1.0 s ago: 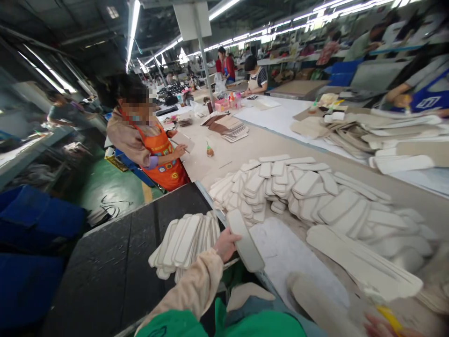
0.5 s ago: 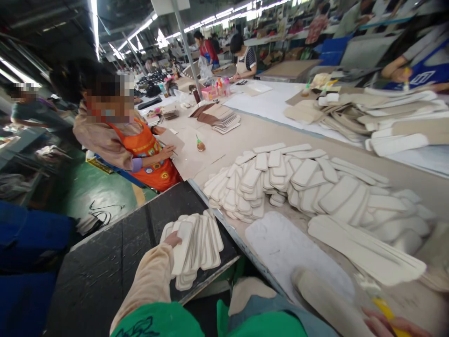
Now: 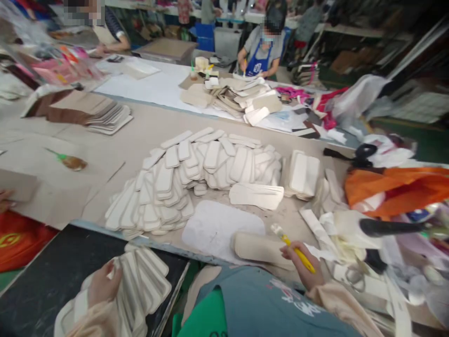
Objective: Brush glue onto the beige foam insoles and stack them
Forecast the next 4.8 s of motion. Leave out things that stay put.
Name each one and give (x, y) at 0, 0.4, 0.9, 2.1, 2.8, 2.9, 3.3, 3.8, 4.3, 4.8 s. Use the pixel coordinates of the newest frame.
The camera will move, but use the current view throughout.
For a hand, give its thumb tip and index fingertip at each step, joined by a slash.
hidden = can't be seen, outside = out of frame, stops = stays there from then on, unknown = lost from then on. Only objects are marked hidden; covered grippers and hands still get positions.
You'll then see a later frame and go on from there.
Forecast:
yellow glue brush: (297, 253) (300, 269) (274, 256) (276, 260) (311, 269) (320, 271) (333, 277) (273, 253) (306, 261) (360, 301)
left hand: (142, 252)/(139, 251) (243, 263)/(244, 236) (244, 257)/(247, 236) (244, 256)/(246, 236) (243, 254)/(245, 235) (243, 254)/(245, 235) (243, 255)/(245, 235) (242, 258)/(243, 235) (241, 257)/(241, 233) (244, 204)/(246, 198)
right hand: (288, 249)/(288, 252) (294, 264)/(290, 272) (270, 256)/(268, 261) (273, 259)/(271, 264) (304, 265)/(301, 272) (314, 266)/(311, 273) (326, 271)/(322, 277) (266, 253)/(266, 258) (299, 257)/(295, 265) (357, 294)/(349, 294)

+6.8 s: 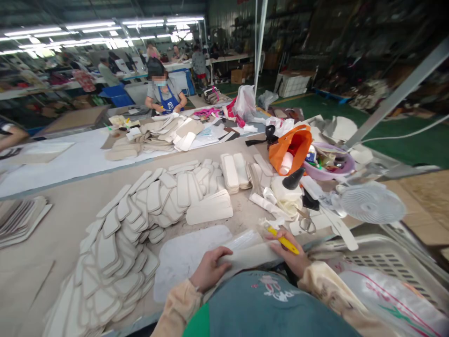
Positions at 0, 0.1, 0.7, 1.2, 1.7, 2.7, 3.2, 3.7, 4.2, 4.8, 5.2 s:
yellow glue brush: (282, 240) (285, 245) (261, 230) (260, 228) (259, 229) (244, 244) (263, 238) (267, 234) (256, 230) (267, 232) (268, 237)
beige foam insole: (239, 242) (239, 242) (239, 242) (239, 242) (239, 242) (239, 242) (239, 242) (239, 249) (230, 226) (234, 224) (234, 233)
white foam insole pad: (249, 256) (250, 262) (235, 252) (235, 250) (233, 251) (231, 252) (234, 249) (239, 248) (230, 226) (234, 225) (234, 233)
left hand: (230, 265)/(233, 255) (230, 273)/(229, 261) (211, 268)/(208, 267) (211, 264)/(206, 260) (211, 263)/(208, 257) (212, 261)/(208, 255) (212, 260)/(209, 254) (219, 254)/(211, 247) (215, 203)/(205, 197) (219, 204)/(222, 204) (215, 205)/(218, 204)
right hand: (273, 244)/(279, 239) (273, 247)/(281, 244) (255, 235)/(259, 233) (253, 232)/(258, 232) (255, 233)/(257, 232) (243, 255)/(241, 256) (262, 243)/(259, 244) (262, 244)/(262, 237) (247, 241)/(254, 232) (252, 232)/(260, 231) (253, 237)/(260, 234)

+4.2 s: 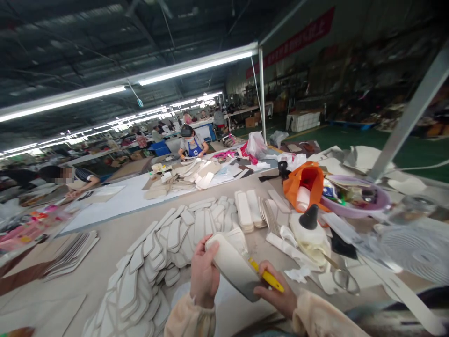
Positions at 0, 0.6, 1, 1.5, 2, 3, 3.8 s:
yellow glue brush: (265, 275) (273, 277) (273, 284) (270, 282) (272, 284) (274, 284) (270, 288)
beige foam insole: (234, 267) (236, 265) (236, 275) (226, 263) (228, 267) (229, 264) (226, 275)
white foam insole pad: (234, 267) (239, 262) (239, 271) (227, 260) (230, 264) (230, 262) (230, 272)
left hand: (218, 242)/(212, 235) (220, 242)/(224, 243) (217, 243)/(221, 243) (209, 241)/(209, 236) (209, 242)/(210, 239) (208, 242)/(210, 238) (203, 246)/(206, 243)
right hand: (255, 288)/(263, 279) (256, 276)/(267, 276) (257, 282)/(267, 280) (255, 288)/(267, 280) (256, 290)/(268, 283) (257, 290)/(268, 283) (255, 293)/(266, 288)

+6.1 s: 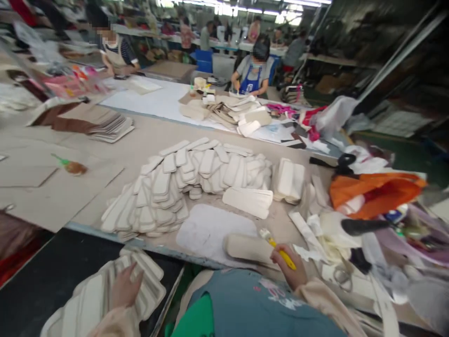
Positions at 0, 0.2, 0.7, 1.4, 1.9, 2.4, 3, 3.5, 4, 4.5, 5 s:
yellow glue brush: (281, 252) (285, 257) (260, 251) (286, 256) (265, 256) (267, 258) (303, 268) (273, 259) (323, 277) (337, 300) (342, 298)
left hand: (152, 261)/(149, 256) (211, 257)/(209, 238) (232, 258)/(235, 236) (232, 253)/(234, 236) (232, 256)/(234, 237) (232, 253)/(234, 236) (232, 251)/(234, 235) (232, 251)/(235, 235) (232, 232)/(234, 225) (241, 204)/(245, 201) (243, 202)/(241, 204)
right hand: (274, 250)/(276, 256) (281, 255)/(278, 260) (259, 250)/(256, 255) (283, 254)/(279, 255) (262, 256)/(258, 258) (264, 257)/(260, 258) (299, 266)/(293, 261) (270, 260)/(263, 258) (320, 274)/(314, 269) (330, 291)/(323, 286) (336, 289)/(328, 283)

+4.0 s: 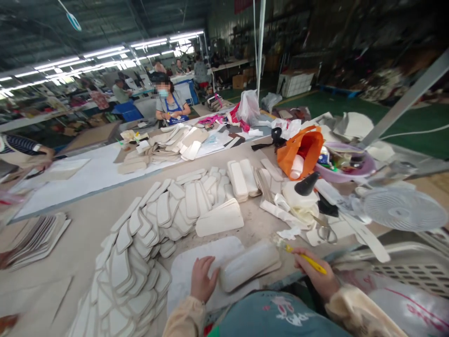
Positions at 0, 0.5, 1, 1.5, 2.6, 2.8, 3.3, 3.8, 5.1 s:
yellow glue brush: (303, 257) (321, 273) (320, 271) hidden (278, 247) (277, 246) (277, 246) (277, 245) (287, 255)
white foam insole pad: (220, 221) (221, 219) (219, 216) (257, 266) (249, 263) stops
left hand: (217, 267)/(216, 258) (216, 229)/(219, 223) (215, 228)/(215, 230) (242, 267)/(242, 271) (223, 276)/(219, 272) stops
right hand: (299, 257)/(295, 253) (312, 269)/(308, 266) (312, 267)/(307, 263) unknown

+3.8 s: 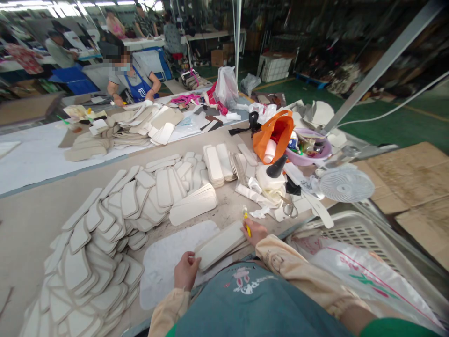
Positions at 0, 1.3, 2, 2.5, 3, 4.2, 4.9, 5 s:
yellow glue brush: (248, 225) (256, 232) (256, 227) (258, 229) stops
beige foam insole: (221, 245) (225, 247) (254, 272) (240, 254) (230, 262) (213, 252) (204, 261) (204, 264)
white foam insole pad: (221, 244) (223, 245) (233, 252) (227, 233) (223, 235) (211, 232) (210, 236) (211, 238)
left hand: (197, 257)/(195, 256) (197, 259)/(194, 260) (217, 234)/(206, 221) (198, 200)/(198, 194) (201, 206)/(209, 200) (189, 208)/(190, 201) (200, 219)/(203, 214) (188, 217)/(190, 211)
right hand: (244, 227)/(244, 226) (254, 237)/(251, 235) (251, 247)/(255, 231) (242, 234)/(252, 229) (244, 239)/(252, 231) stops

